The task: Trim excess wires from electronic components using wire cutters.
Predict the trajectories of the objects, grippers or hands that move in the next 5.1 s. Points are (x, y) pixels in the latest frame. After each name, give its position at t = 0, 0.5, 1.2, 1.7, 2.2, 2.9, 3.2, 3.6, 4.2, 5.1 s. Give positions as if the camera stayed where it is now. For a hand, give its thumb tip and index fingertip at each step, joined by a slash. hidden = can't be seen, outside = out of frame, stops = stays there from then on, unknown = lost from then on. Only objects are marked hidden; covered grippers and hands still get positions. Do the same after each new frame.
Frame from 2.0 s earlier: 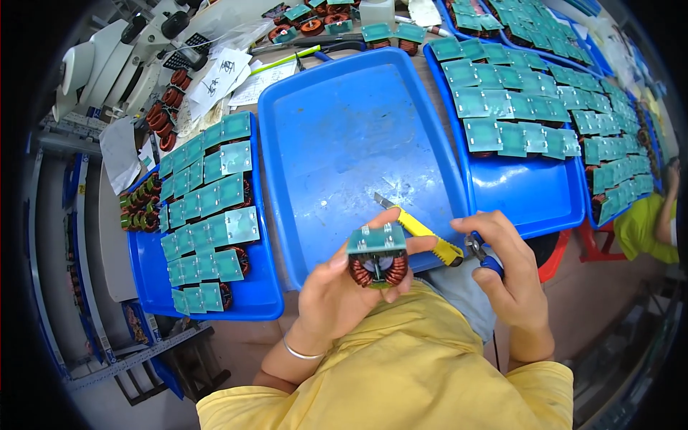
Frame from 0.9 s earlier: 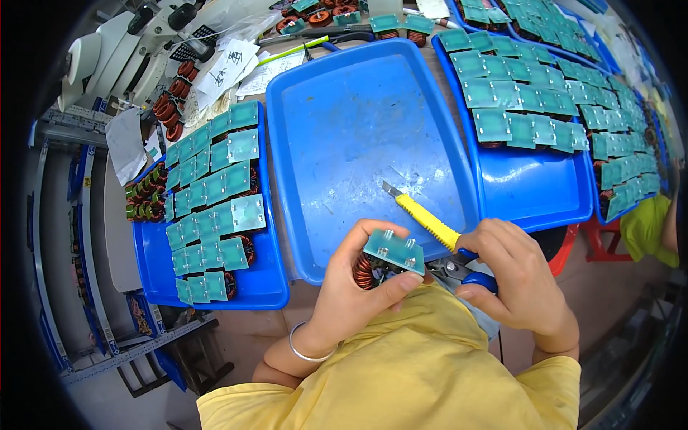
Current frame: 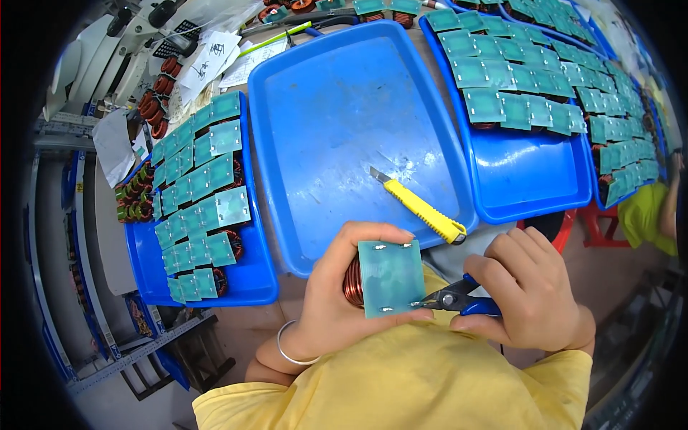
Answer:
blue-handled wire cutters: (459, 299) (463, 311) (467, 317) (431, 268) (453, 280) (459, 325) (460, 329) (461, 330) (434, 284) (460, 309)
copper coil on green board: (387, 278) (393, 296) (420, 302) (405, 262) (415, 284) (424, 305) (425, 309) (426, 311) (411, 286) (413, 321)
left hand: (431, 330)/(395, 238) (434, 337)/(410, 252) (446, 330)/(436, 270) (420, 274)/(410, 270) (427, 302)/(429, 277) (438, 336)/(437, 278) (436, 339)/(436, 281) (436, 342)/(439, 284) (426, 276)/(419, 281) (425, 359)/(427, 297)
right hand: (449, 332)/(478, 268) (456, 328)/(481, 283) (458, 340)/(479, 305) (436, 273)/(444, 292) (460, 287)/(462, 296) (451, 341)/(475, 314) (451, 350)/(474, 314) (453, 347)/(474, 318) (437, 284)/(438, 298) (452, 325)/(477, 301)

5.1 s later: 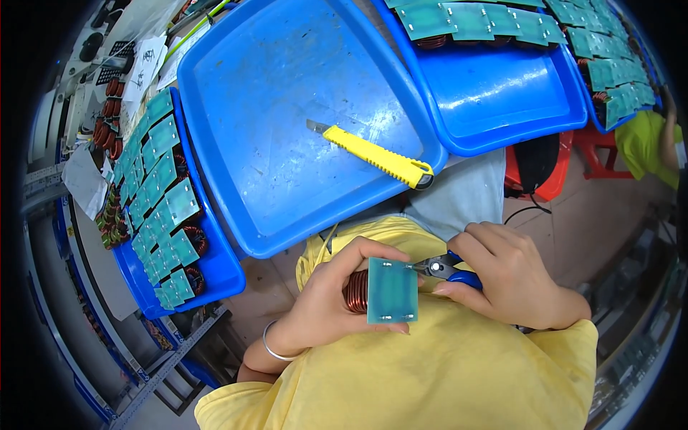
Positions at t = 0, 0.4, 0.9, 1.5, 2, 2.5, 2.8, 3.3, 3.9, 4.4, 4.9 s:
blue-handled wire cutters: (445, 269) (446, 273) (447, 277) (415, 245) (416, 230) (436, 255) (430, 263) (427, 250) (467, 232) (504, 118) (573, 69)
copper coil on green board: (387, 290) (389, 301) (389, 307) (376, 248) (375, 240) (384, 279) (388, 287) (390, 275) (380, 268) (468, 117) (565, 69)
left hand: (408, 334)/(400, 260) (410, 345)/(397, 267) (410, 349)/(398, 272) (396, 257)/(390, 239) (391, 250)/(394, 236) (402, 325)/(403, 247) (408, 323)/(402, 249) (412, 318)/(395, 242) (382, 290)/(404, 244) (326, 293)/(321, 209) (201, 258)/(169, 232)
right hand: (437, 289)/(464, 256) (438, 297)/(462, 254) (436, 297)/(464, 260) (412, 251)/(427, 252) (416, 239)/(433, 243) (425, 279)/(441, 236) (422, 288)/(445, 245) (421, 276)/(441, 241) (432, 289)/(440, 229) (491, 146)/(498, 91) (584, 88)/(579, 52)

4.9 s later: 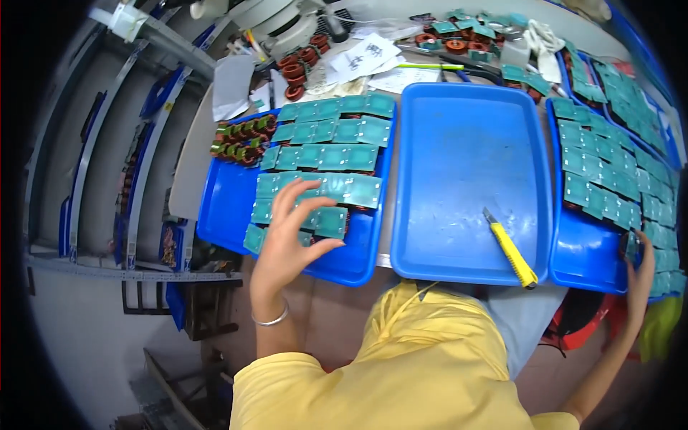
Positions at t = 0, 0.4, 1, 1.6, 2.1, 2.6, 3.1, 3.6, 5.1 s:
blue-handled wire cutters: (632, 246) (647, 282) (541, 284) (552, 287) (546, 257) (481, 217) (547, 314) (532, 330) (526, 334)
yellow utility knife: (512, 252) (512, 252) (512, 252) (512, 252) (512, 252) (514, 276) (515, 310) (505, 332) (504, 326)
copper coil on green board: (331, 223) (332, 237) (506, 284) (511, 282) (463, 246) (444, 256) (461, 269) (478, 281) (475, 269)
left hand: (337, 245)/(329, 207) (341, 256)/(328, 222) (503, 317)/(516, 250) (498, 301)/(495, 237) (458, 250)/(465, 223) (441, 250)/(447, 238) (478, 307)/(471, 248) (488, 325)/(491, 265) (486, 311)/(484, 257)
right hand: (633, 263)/(641, 234) (631, 276)/(641, 263) (518, 308)/(513, 271) (511, 318)/(523, 277) (513, 265)/(526, 250) (488, 234)/(493, 213) (515, 325)/(508, 286) (507, 350)/(494, 313) (509, 337)/(501, 301)

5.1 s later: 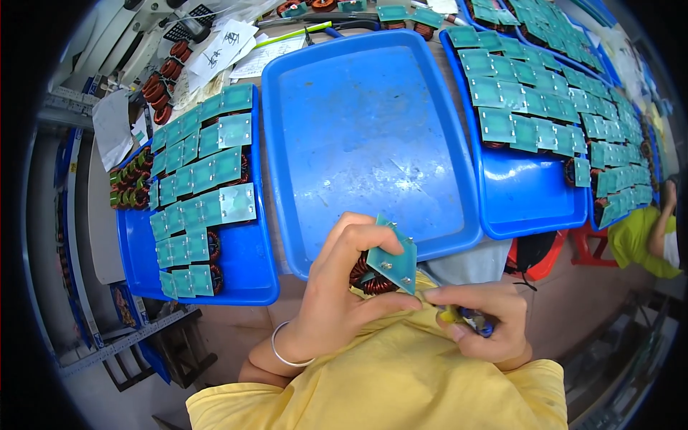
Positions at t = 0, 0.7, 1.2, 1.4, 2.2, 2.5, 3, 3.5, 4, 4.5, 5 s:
blue-handled wire cutters: (475, 320) (473, 317) (476, 299) (501, 301) (460, 297) (450, 283) (433, 259) (416, 235) (443, 242) (452, 279) (470, 373)
yellow utility knife: (446, 315) (443, 311) (453, 281) (471, 298) (470, 335) hidden hidden hidden (426, 246) (439, 290) (455, 365)
copper coil on green board: (388, 259) (387, 257) (390, 243) (385, 250) (393, 259) (368, 218) (369, 221) (369, 230) (379, 223) (390, 236) (414, 319)
left hand: (418, 303)/(395, 244) (417, 301)/(395, 244) (418, 282)/(393, 237) (421, 290)/(386, 235) (412, 279)/(404, 245) (388, 226)/(376, 212) (392, 232)/(379, 211) (390, 237)/(373, 219) (403, 230)/(386, 209) (412, 256)/(394, 228) (440, 357)/(416, 310)
right hand: (455, 325)/(433, 290) (455, 325)/(429, 293) (453, 291)/(451, 250) (470, 306)/(457, 266) (441, 316)/(429, 279) (413, 262)/(398, 242) (411, 257)/(401, 225) (422, 256)/(407, 228) (427, 252)/(409, 232) (434, 291)/(426, 254) (457, 363)/(443, 344)

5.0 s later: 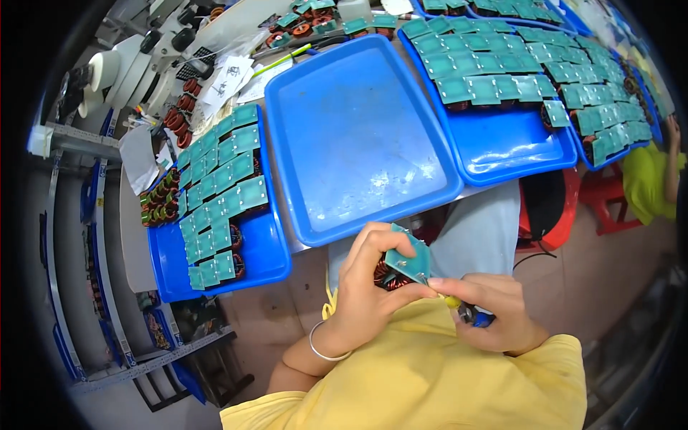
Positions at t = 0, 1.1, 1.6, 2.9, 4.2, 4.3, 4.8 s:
blue-handled wire cutters: (475, 315) (475, 298) (469, 291) (382, 160) (394, 158) (393, 158) (350, 240)
yellow utility knife: (451, 301) (450, 289) (446, 281) hidden hidden hidden (409, 176)
copper coil on green board: (404, 259) (397, 243) (395, 236) (342, 247) (174, 221) stops
copper coil on green board: (228, 266) (228, 266) (228, 266) (228, 266) (224, 266) (225, 266) (295, 268)
left hand: (439, 300)/(404, 250) (430, 274)/(400, 231) (429, 269)/(399, 227) (293, 247)/(381, 226) (240, 280)/(217, 254) (244, 281)/(219, 256) (309, 304)/(280, 244)
right hand: (462, 310)/(435, 280) (452, 300)/(429, 266) (453, 285)/(429, 251) (393, 173)/(390, 151) (403, 171)/(395, 147) (405, 170)/(396, 148) (337, 257)/(324, 249)

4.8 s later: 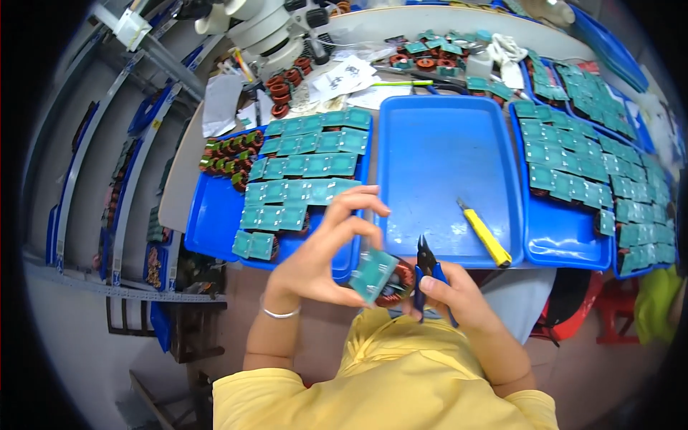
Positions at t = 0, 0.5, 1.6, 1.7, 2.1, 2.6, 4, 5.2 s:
blue-handled wire cutters: (428, 271) (520, 278) (480, 323) (476, 328) (478, 341) (478, 347) (464, 341) (463, 349)
copper coil on green board: (381, 277) (477, 268) (438, 294) (437, 300) (443, 313) (446, 321) (445, 317) (444, 324)
left hand: (375, 312)/(373, 251) (457, 289)/(447, 252) (453, 336)/(453, 267) (454, 343)/(454, 275) (458, 347)/(464, 287) (458, 362)/(466, 295) (452, 345)/(458, 304) (448, 353)/(459, 309)
right hand: (415, 281)/(398, 270) (477, 306)/(489, 267) (466, 341)/(490, 309) (465, 345)/(489, 314) (466, 360)/(493, 326) (468, 366)/(494, 330) (459, 355)/(475, 335) (456, 363)/(477, 343)

